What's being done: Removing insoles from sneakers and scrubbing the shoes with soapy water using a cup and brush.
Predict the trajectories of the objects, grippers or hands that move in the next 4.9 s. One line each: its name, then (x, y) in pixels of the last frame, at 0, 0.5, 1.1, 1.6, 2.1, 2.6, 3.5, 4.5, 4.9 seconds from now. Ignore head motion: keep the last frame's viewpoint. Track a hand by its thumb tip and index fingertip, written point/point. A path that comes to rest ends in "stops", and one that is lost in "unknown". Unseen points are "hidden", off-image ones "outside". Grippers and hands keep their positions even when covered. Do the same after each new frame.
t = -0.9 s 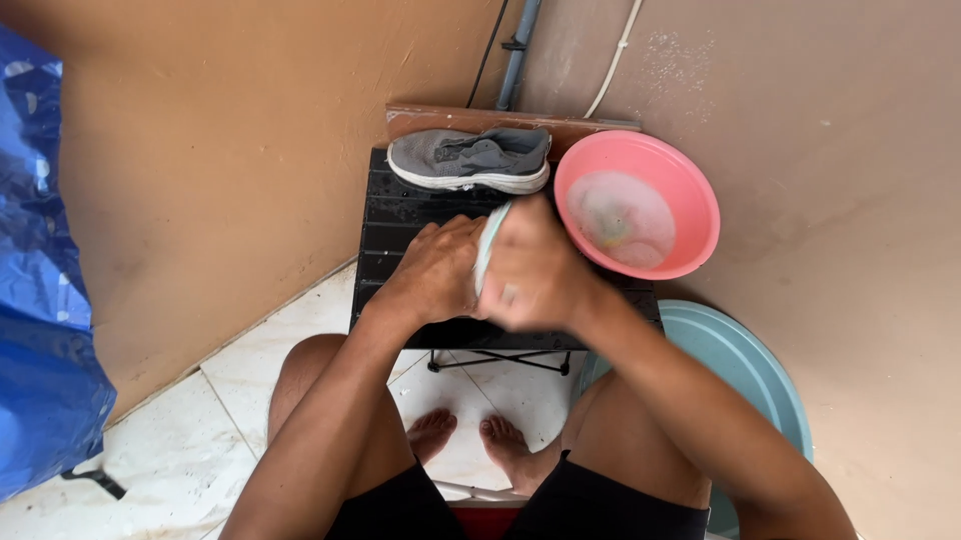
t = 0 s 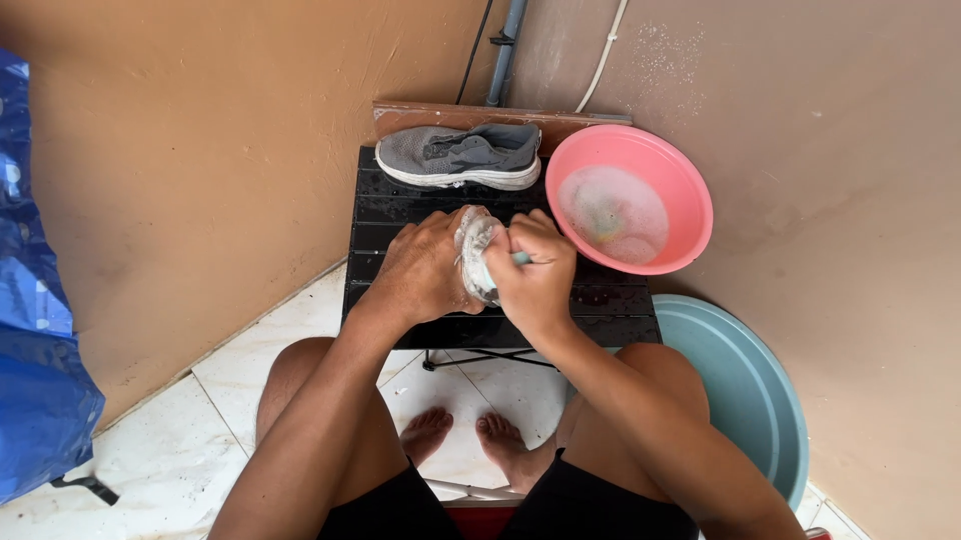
soapy gray sneaker: (476, 258) (481, 261) (481, 259) (477, 253) (478, 255) (470, 251) stops
mint green scrub brush: (508, 255) (516, 247) (517, 230) (511, 242) (515, 246) (497, 237) (507, 251) (501, 285) (506, 282)
left hand: (481, 308)/(483, 231) (473, 311)/(480, 233) (470, 311)/(481, 227) (471, 301)/(477, 218) (478, 302)/(478, 216) (484, 302)/(477, 216) (474, 283)/(444, 219) (482, 293)/(452, 218) (478, 292)/(442, 218)
right hand: (496, 228)/(508, 272) (531, 221)/(519, 240) (524, 196)/(518, 209) (517, 226)/(511, 239) (523, 223)/(519, 251) (500, 213)/(500, 245) (511, 223)/(511, 248) (501, 258)/(504, 288) (516, 259)/(516, 292)

